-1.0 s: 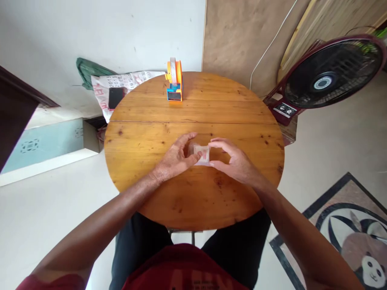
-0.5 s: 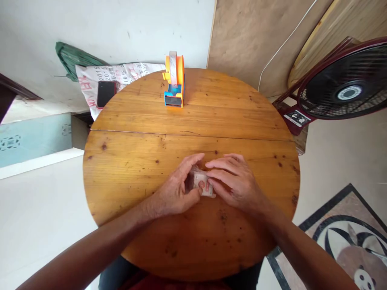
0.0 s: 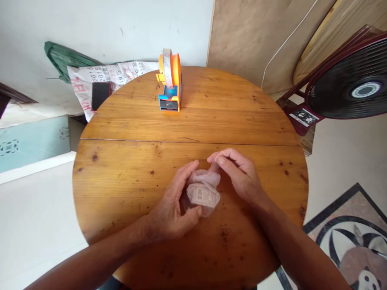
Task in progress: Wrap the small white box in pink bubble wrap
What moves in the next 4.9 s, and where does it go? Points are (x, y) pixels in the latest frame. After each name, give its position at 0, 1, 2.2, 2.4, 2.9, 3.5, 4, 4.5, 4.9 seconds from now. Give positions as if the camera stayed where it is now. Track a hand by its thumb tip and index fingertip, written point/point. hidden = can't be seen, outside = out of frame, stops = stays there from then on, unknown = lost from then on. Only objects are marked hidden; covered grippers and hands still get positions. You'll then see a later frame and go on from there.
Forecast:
small white box: (203, 196) (204, 219) (203, 201) (198, 198) (209, 187) stops
pink bubble wrap sheet: (203, 191) (210, 199) (217, 188) (215, 185) (209, 171) (210, 170) (205, 180) (206, 181) (211, 192)
left hand: (203, 208)/(198, 163) (200, 191)/(205, 172) (204, 209)/(195, 166) (200, 198)/(195, 167) (166, 172)/(166, 173) (185, 187)/(187, 158) (181, 209)/(191, 193) (205, 229)/(198, 238) (214, 246)/(219, 243)
right hand: (219, 157)/(214, 164) (254, 151)/(244, 157) (227, 174)/(219, 177) (228, 175)/(219, 178) (238, 156)/(240, 167) (237, 155)/(240, 163) (236, 153)/(238, 148) (237, 153)/(240, 147) (233, 154)/(230, 152)

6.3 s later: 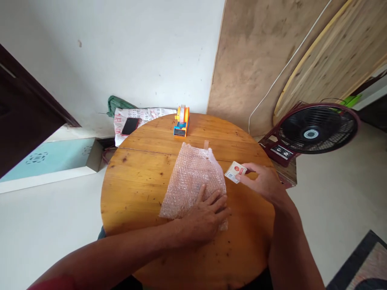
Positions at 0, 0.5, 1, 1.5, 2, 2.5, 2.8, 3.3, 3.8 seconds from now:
small white box: (236, 172) (252, 176) stops
left hand: (220, 224)/(229, 212) (235, 217)/(239, 208) (209, 198)/(221, 183) (204, 188)/(195, 164) (202, 194)/(192, 168) (202, 194)/(193, 168) (203, 195)/(194, 169) (203, 194)/(194, 168) (199, 183)/(203, 176)
right hand: (239, 174)/(238, 168) (213, 199)/(203, 185) (212, 173)/(209, 162) (212, 171)/(209, 159) (210, 175)/(210, 162) (216, 172)/(211, 162) stops

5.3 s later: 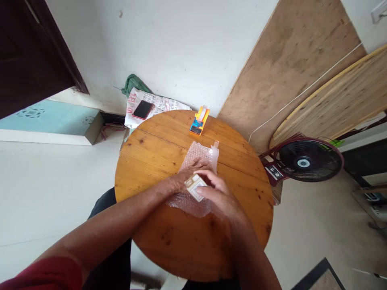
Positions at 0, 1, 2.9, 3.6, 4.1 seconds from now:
small white box: (197, 187) (206, 180) (206, 179) (207, 181) (207, 184)
pink bubble wrap sheet: (197, 179) (202, 184) (202, 176) (207, 168) (211, 174)
left hand: (207, 194)/(216, 180) (199, 169)/(210, 162) (210, 181)/(212, 174) (209, 179)/(205, 178) (211, 182)/(202, 180)
right hand: (197, 189)/(193, 174) (209, 187)/(206, 173) (217, 208)/(210, 206) (220, 178)/(217, 181) (219, 182)/(221, 190)

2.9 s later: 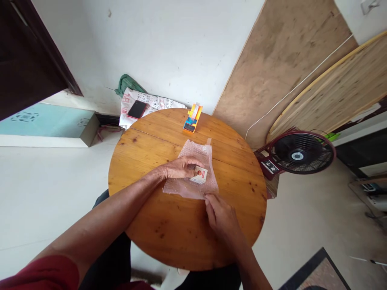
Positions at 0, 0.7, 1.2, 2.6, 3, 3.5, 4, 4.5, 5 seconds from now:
small white box: (199, 175) (200, 176) (200, 178) (201, 178) (196, 178) (195, 176) (198, 179) (202, 181) (205, 183)
pink bubble wrap sheet: (194, 172) (198, 164) (202, 170) (203, 167) (200, 167) (200, 167) (201, 169) (210, 170) (211, 172)
left hand: (201, 176)/(204, 169) (200, 174)/(198, 174) (202, 177)/(193, 176) (205, 176)/(194, 177) (201, 176)/(191, 173) (187, 172)/(182, 166) (191, 172)/(186, 168) (200, 176)/(201, 175) (205, 182)/(204, 184)
right hand: (209, 201)/(202, 200) (212, 172)/(209, 176) (210, 176)/(213, 184) (206, 180)/(204, 170) (200, 183)/(198, 181) (198, 184)/(199, 182) (198, 184)/(200, 183) (198, 184)/(199, 183) (205, 187)/(206, 178)

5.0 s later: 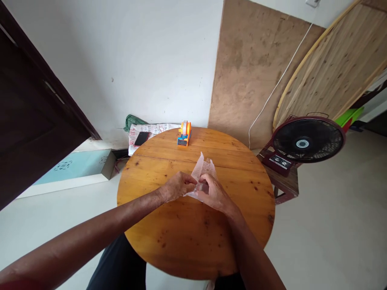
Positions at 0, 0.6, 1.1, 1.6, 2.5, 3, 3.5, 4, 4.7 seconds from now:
pink bubble wrap sheet: (202, 177) (203, 180) (204, 180) (202, 180) (200, 179) (196, 178) (193, 177) stops
left hand: (197, 187)/(198, 190) (196, 190)/(190, 195) (192, 188)/(196, 186) (195, 190)/(201, 186) (196, 192)/(199, 190) (196, 194)/(201, 189) (191, 194)/(197, 189) (188, 189)/(191, 187) (195, 191)/(192, 191)
right hand: (199, 192)/(199, 183) (196, 192)/(194, 183) (197, 193)/(197, 182) (203, 181)/(201, 172) (210, 192)/(213, 186) (202, 186)/(202, 192) (200, 187)/(195, 195) (196, 194)/(193, 191) (198, 198)/(191, 197)

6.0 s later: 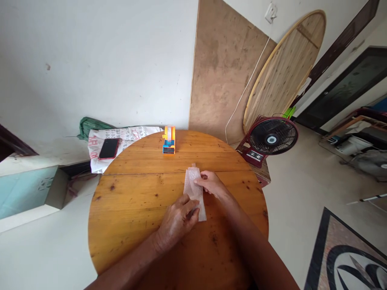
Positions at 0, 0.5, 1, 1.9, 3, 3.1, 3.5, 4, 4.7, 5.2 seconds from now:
small white box: (195, 209) (195, 209) (195, 209) (195, 206) (195, 211) (194, 212) (192, 213) (194, 207) (194, 198) (194, 199)
pink bubble wrap sheet: (194, 193) (194, 192) (194, 191) (193, 189) (195, 208) (194, 210) (192, 210) (194, 206) (194, 192) (193, 193)
left hand: (195, 208)/(200, 205) (194, 209)/(198, 209) (194, 209)/(198, 209) (193, 206)/(197, 204) (186, 207)/(188, 202) (185, 208)/(189, 203) (178, 221)/(186, 206) (192, 210)/(197, 193) (196, 188)/(197, 185) (196, 192)/(197, 182)
right hand: (194, 181)/(196, 179) (190, 180)/(194, 179) (193, 180)/(198, 183) (196, 179)/(193, 173) (204, 211)/(197, 210) (205, 215)/(197, 211) (204, 220)/(193, 213) (204, 206)/(197, 201) (201, 190)/(200, 176) (201, 194)/(201, 177)

